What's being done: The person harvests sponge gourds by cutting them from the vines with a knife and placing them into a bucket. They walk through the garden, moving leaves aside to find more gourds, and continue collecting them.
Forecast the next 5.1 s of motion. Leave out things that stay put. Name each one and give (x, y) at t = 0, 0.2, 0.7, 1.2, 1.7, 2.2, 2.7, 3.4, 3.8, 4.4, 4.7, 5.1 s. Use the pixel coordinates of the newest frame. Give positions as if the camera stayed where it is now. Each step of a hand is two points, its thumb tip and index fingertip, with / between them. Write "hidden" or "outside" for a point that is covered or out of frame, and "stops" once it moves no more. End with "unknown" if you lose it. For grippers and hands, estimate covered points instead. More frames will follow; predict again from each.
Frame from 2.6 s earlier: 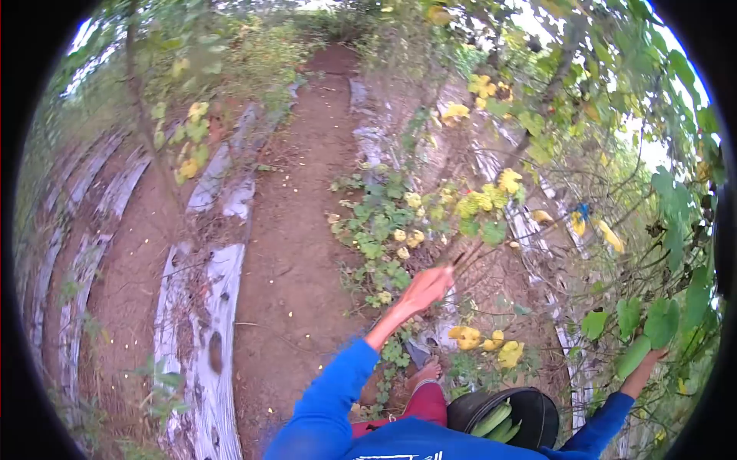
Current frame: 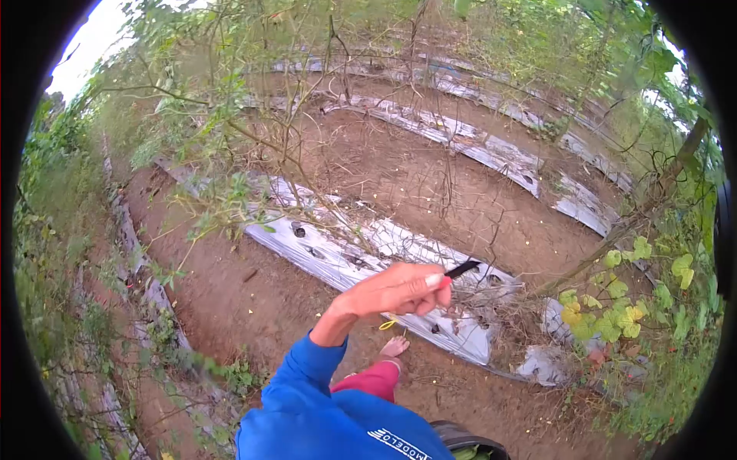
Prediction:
red utility knife: (449, 277) (423, 216) (502, 179) (619, 304) (641, 409) outside hidden hidden hidden hidden hidden hidden
black bucket: (472, 446) (477, 449) (476, 444) outside outside outside outside hidden hidden hidden hidden hidden
left hand: (440, 278)/(440, 306) (417, 207)/(429, 236) (501, 166)/(502, 197) (629, 299)/(606, 314) (645, 407)/(632, 413) outside unknown
right hand: outside/(491, 459) outside (514, 457)/(508, 457) outside outside unknown

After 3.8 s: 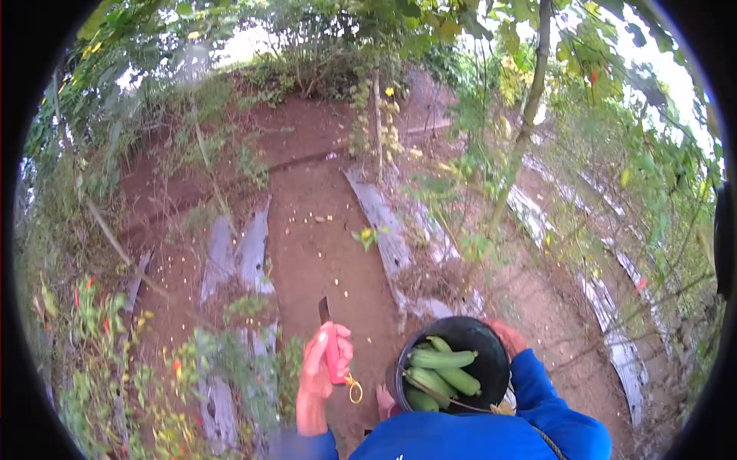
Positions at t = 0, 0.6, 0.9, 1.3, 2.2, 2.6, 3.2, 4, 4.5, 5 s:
red utility knife: (330, 343) (294, 125) (292, 116) (276, 83) (288, 80) (288, 80) (274, 100) (218, 111) stops
black bucket: hidden hidden hidden hidden hidden hidden (319, 122) (276, 121) (256, 122) (242, 123)
left hand: (324, 332)/(346, 333) (267, 124)/(318, 128) (289, 110)/(309, 107) (262, 80)/(291, 83) (284, 83)/(291, 79) (283, 80)/(293, 79) (276, 99)/(275, 100) (219, 109)/(215, 111) stops

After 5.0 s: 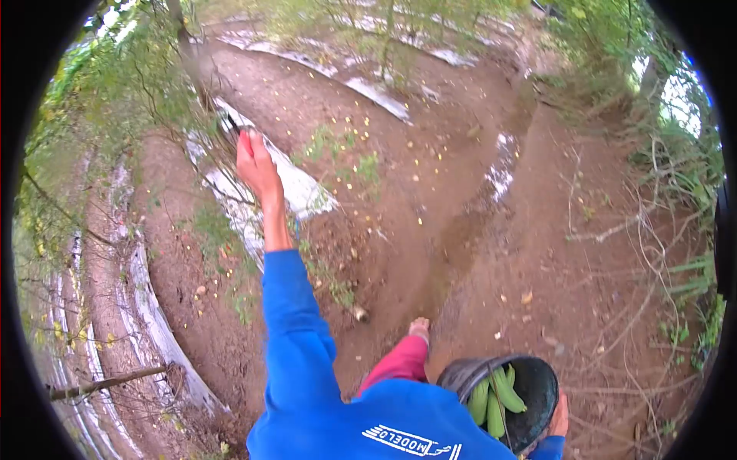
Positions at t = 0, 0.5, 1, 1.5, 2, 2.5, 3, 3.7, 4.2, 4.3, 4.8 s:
red utility knife: (243, 138) (251, 141) (251, 148) (262, 162) (262, 164) (260, 159) (257, 147) (217, 163) hidden hidden hidden
black bucket: (502, 402) (532, 266) (477, 166) (422, 87) (405, 86) outside stops
left hand: (252, 134)/(259, 139) (255, 132)/(257, 142) (252, 138)/(256, 148) (262, 151)/(257, 159) (260, 155)/(264, 158) (256, 150)/(258, 155) (251, 141)/(257, 146) (215, 154)/(221, 159) unknown
right hand: (566, 391)/(552, 382) (577, 234)/(566, 236) (484, 112)/(480, 122) (403, 60)/(405, 70) (376, 62)/(375, 72) outside unknown

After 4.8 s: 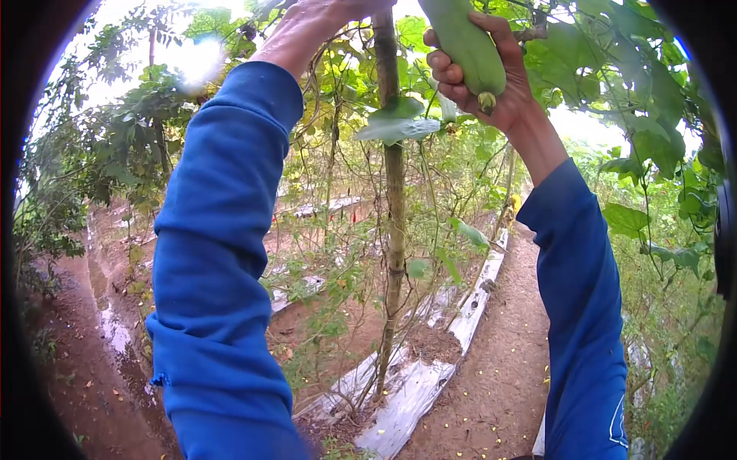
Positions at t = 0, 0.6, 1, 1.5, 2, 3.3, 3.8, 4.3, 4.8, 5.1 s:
red utility knife: hidden (217, 186) outside (411, 457) (462, 373) (518, 269) (526, 260) (523, 250) (528, 227) (527, 228)
black bucket: (457, 456) (457, 456) (457, 456) (457, 456) (457, 456) (554, 241) (557, 237) (550, 232) (550, 221) (551, 223)
light green sponge gourd: (465, 46) (524, 327) (571, 456) outside (548, 423) (520, 397) stops
left hand: outside (208, 167)/(223, 137) (393, 452)/(396, 459) (412, 453)/outside (463, 372)/(463, 381) (518, 268)/(518, 275) (526, 259)/(527, 264) (523, 248)/(525, 253) (529, 226)/(529, 230) (528, 227)/(528, 231)
right hand: (480, 14)/(425, 40) (566, 359)/(529, 349) outside outside (550, 424)/(553, 437) (558, 274)/(560, 273) (558, 261)/(559, 261) (553, 247)/(554, 246) (549, 228)/(549, 228) (548, 225)/(548, 226)

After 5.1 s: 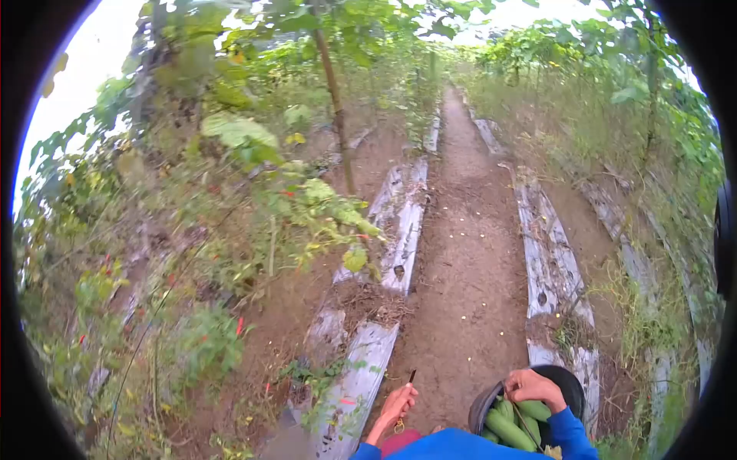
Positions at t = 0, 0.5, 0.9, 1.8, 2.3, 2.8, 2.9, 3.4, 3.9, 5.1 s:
red utility knife: (409, 384) (414, 290) (427, 207) hidden hidden hidden (410, 63) hidden hidden hidden
black bucket: (527, 409) (524, 296) (518, 238) (519, 231) stops
long pale green sponge gourd: (433, 63) (433, 63) (433, 63) (433, 63) (435, 66) (440, 77) (445, 87) (468, 102) (478, 106) (462, 91)
left hand: (408, 384)/(415, 394) (414, 280)/(420, 289) (427, 200)/(432, 208) (428, 83)/(426, 87) (429, 54)/(425, 55) (419, 61)/(416, 60) (412, 70)/(409, 70) (429, 144)/(430, 149) (449, 120)/(449, 123) (446, 106)/(447, 109)
right hand: (512, 398)/(512, 396) (504, 274)/(506, 275) (499, 217)/(500, 219) (453, 102)/(453, 103) (430, 64)/(428, 63) (445, 74)/(439, 74) (453, 83)/(447, 84) (467, 107)/(468, 110) (478, 109)/(480, 112) (460, 94)/(461, 96)

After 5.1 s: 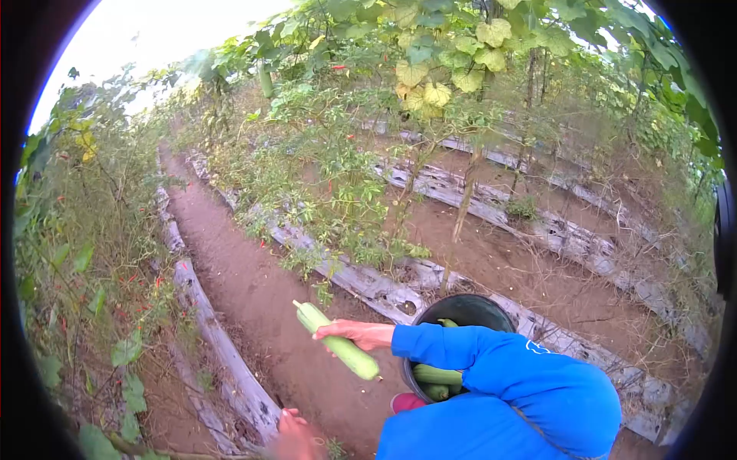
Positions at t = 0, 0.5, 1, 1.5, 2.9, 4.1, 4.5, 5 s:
red utility knife: hidden (252, 346) (215, 292) (201, 234) (232, 108) (216, 151) (226, 170) (354, 301)
long pale green sponge gourd: (339, 342) (239, 239) (195, 148) (248, 96) (256, 85) (248, 137) (294, 189) (395, 393)
green ribbed sponge gourd: (266, 80) (266, 80) (266, 80) (266, 80) (256, 82) (256, 156) (282, 188) (384, 349)
left hand: (284, 413)/(296, 415) (250, 345)/(262, 351) (214, 291)/(223, 297) (199, 232)/(204, 239) (231, 109)/(233, 114) (214, 152)/(217, 159) (222, 170)/(232, 176) (356, 302)/(364, 307)
right hand: (316, 337)/(319, 341) (240, 257)/(244, 262) (210, 146)/(212, 149) (250, 89)/(259, 88) (265, 69)/(256, 77) (258, 139)/(258, 149) (288, 176)/(286, 192) (406, 363)/(393, 370)

